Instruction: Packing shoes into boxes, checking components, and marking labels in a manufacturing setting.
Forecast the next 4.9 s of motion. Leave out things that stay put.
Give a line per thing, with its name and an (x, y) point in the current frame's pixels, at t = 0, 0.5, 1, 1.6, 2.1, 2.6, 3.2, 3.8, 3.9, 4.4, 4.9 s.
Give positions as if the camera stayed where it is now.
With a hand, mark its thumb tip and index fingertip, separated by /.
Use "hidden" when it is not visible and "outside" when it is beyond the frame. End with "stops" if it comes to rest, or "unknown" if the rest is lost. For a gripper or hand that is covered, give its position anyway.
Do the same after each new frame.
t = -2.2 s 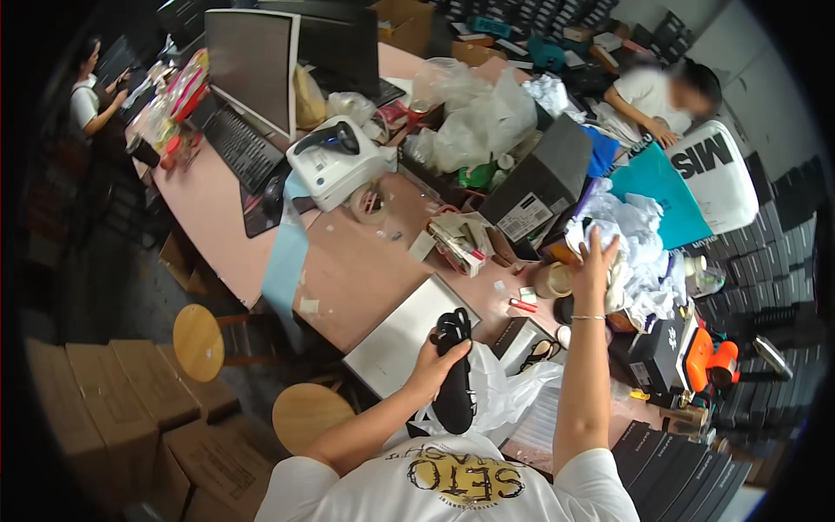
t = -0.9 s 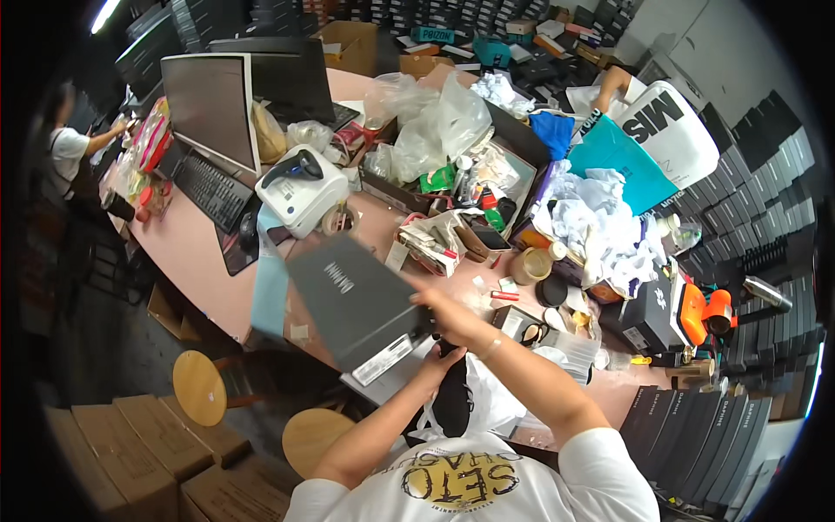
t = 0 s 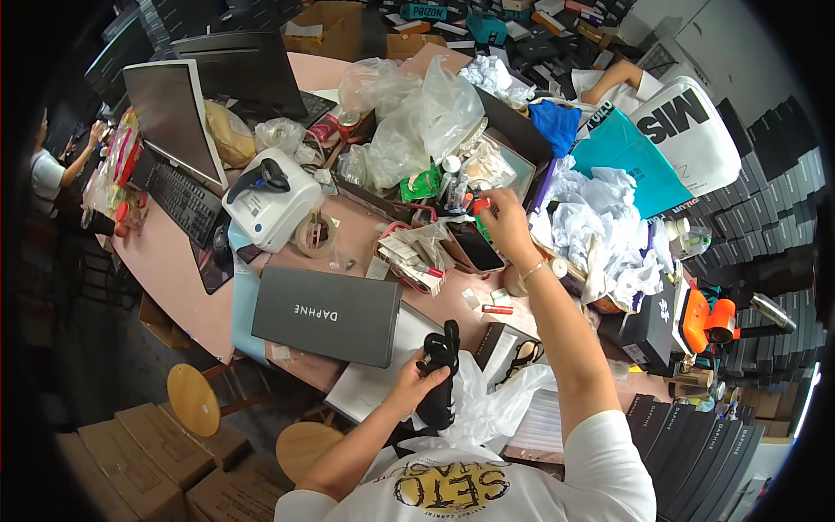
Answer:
right hand: (485, 207)/(484, 196) (463, 205)/(466, 189) (492, 170)/(501, 167) (448, 187)/(458, 178) (461, 188)/(468, 171) (486, 166)/(489, 161) (456, 184)/(467, 183) (468, 177)/(475, 164) (471, 183)/(482, 162) (498, 173)/(497, 162) (494, 157)/(494, 153)

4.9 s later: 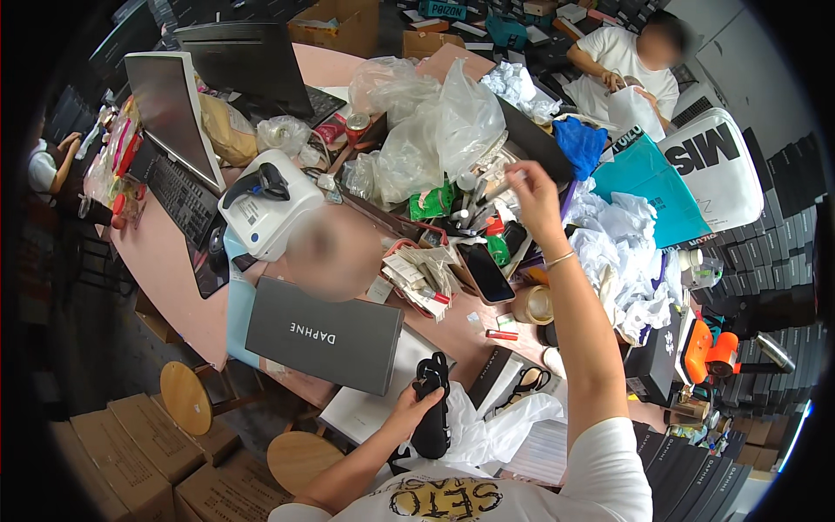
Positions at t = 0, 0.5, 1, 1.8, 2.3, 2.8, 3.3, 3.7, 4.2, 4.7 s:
black high-heeled sandal: (431, 406) (432, 412) (460, 493) (486, 519) (481, 509) outside (479, 503) (474, 495) outside outside
white paint marker: (502, 187) (514, 378) (513, 468) (575, 467) (658, 454) outside (552, 484) (583, 490) (563, 499) (569, 509)
white shoe wrapping bag: (491, 428) (482, 438) (542, 445) (526, 456) (533, 454) (539, 461) (539, 442) (533, 443) (535, 455) (545, 466)
left hand: (441, 389)/(440, 384) (450, 410)/(446, 379) (474, 462)/(494, 435) (521, 491)/(524, 490) (516, 480)/(500, 482) (522, 498)/(504, 496) (512, 475)/(504, 469) (502, 470)/(494, 471) (510, 493)/(515, 492) outside/(523, 497)
right hand: (509, 176)/(509, 172) (494, 370)/(486, 354) (493, 478)/(492, 450) (591, 443)/(578, 443) (676, 443)/(672, 430) outside/(595, 515) (554, 475)/(547, 456) (586, 486)/(586, 462) (551, 499)/(562, 471) (555, 513)/(569, 482)

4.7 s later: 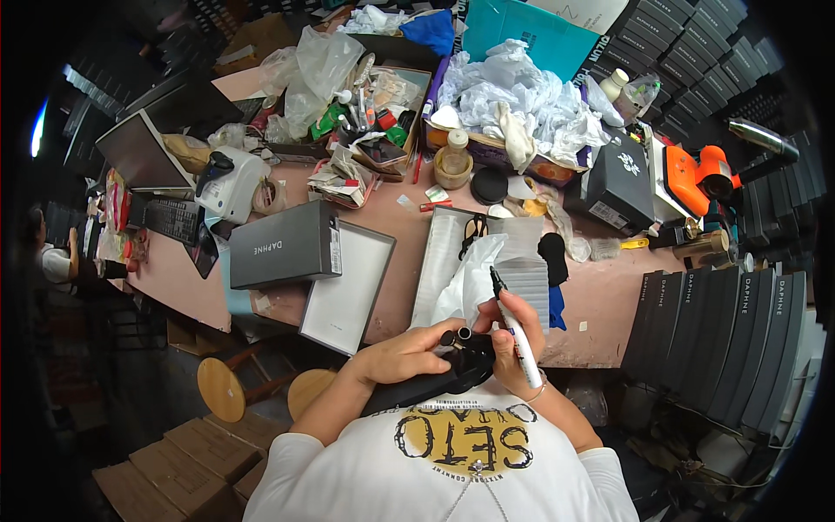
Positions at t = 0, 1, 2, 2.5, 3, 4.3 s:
black high-heeled sandal: (437, 376) (434, 349) (435, 349) (435, 349) (436, 348) (433, 306)
white paint marker: (517, 333) (532, 368) (527, 366) (530, 365) (528, 363) (534, 328)
white shoe wrapping bag: (470, 284) (470, 272) (468, 270) (468, 270) (469, 270) (435, 223)
left hand: (453, 367)/(468, 337) (457, 360)/(445, 304) (456, 360)/(441, 302) (457, 360)/(444, 302) (456, 358)/(443, 300) (465, 305)/(425, 251)
right hand: (493, 337)/(500, 294) (485, 353)/(497, 345) (480, 350)/(492, 342) (481, 348)/(494, 342) (481, 347)/(493, 339) (473, 309)/(491, 296)

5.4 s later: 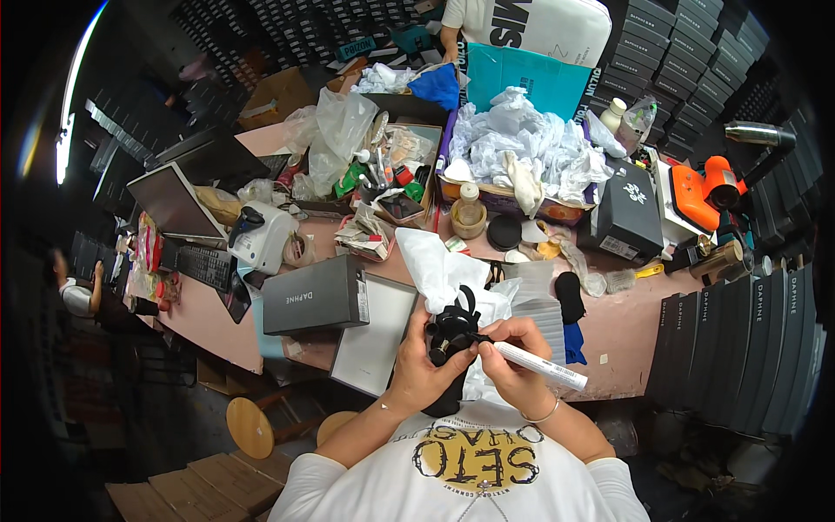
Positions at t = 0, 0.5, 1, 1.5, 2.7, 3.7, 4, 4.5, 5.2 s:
black high-heeled sandal: (447, 352) (449, 350) (449, 351) (448, 351) (440, 385) (458, 413) (453, 405) (428, 382) (426, 327)
white paint marker: (532, 361) (538, 355) (532, 357) (535, 358) (546, 340) (513, 349) (487, 329) (401, 175) hidden
white shoe wrapping bag: (446, 277) (446, 275) (447, 275) (448, 276) (485, 311) (483, 326) (481, 313) (471, 328) (436, 282)
left hand: (475, 352)/(440, 301) (475, 348)/(443, 302) (475, 348)/(442, 304) (474, 349)/(442, 303) (466, 371)/(459, 329) (483, 380)/(479, 373) (464, 366)/(464, 359) (422, 365)/(436, 343) (429, 318)/(422, 294)
right hand: (481, 348)/(495, 338) (486, 342)/(497, 332) (481, 344)/(493, 335) (483, 343)/(494, 334) (513, 336)/(511, 330) (482, 370)/(486, 366) (459, 351)/(463, 353) (416, 185)/(419, 176) (484, 302)/(482, 287)

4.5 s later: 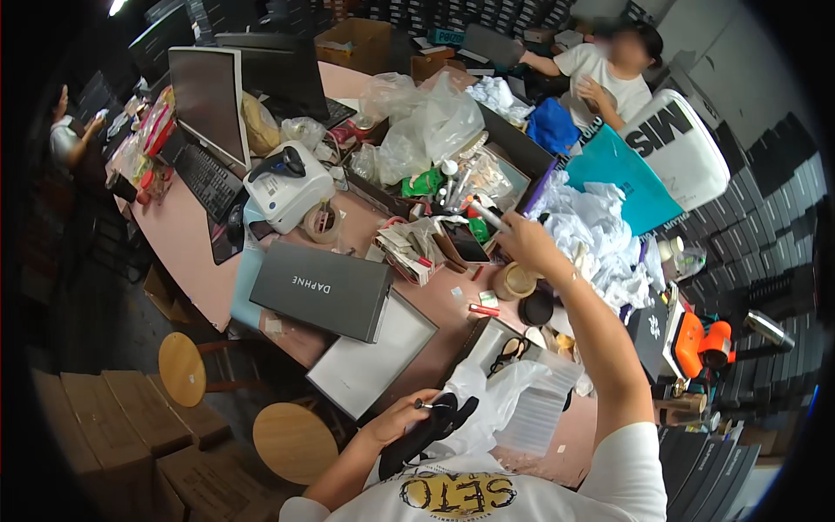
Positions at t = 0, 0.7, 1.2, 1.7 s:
black high-heeled sandal: (425, 432) (462, 393) (516, 437) (496, 434)
white shoe wrapping bag: (489, 398) (491, 354) (500, 396) (426, 432)
left hand: (429, 417)/(444, 395) (474, 388)/(468, 356) (488, 405)/(485, 394) (445, 403)/(450, 386)
right hand: (500, 236)/(505, 227) (525, 389)/(525, 373) (511, 461)/(521, 437) (497, 449)/(503, 425)

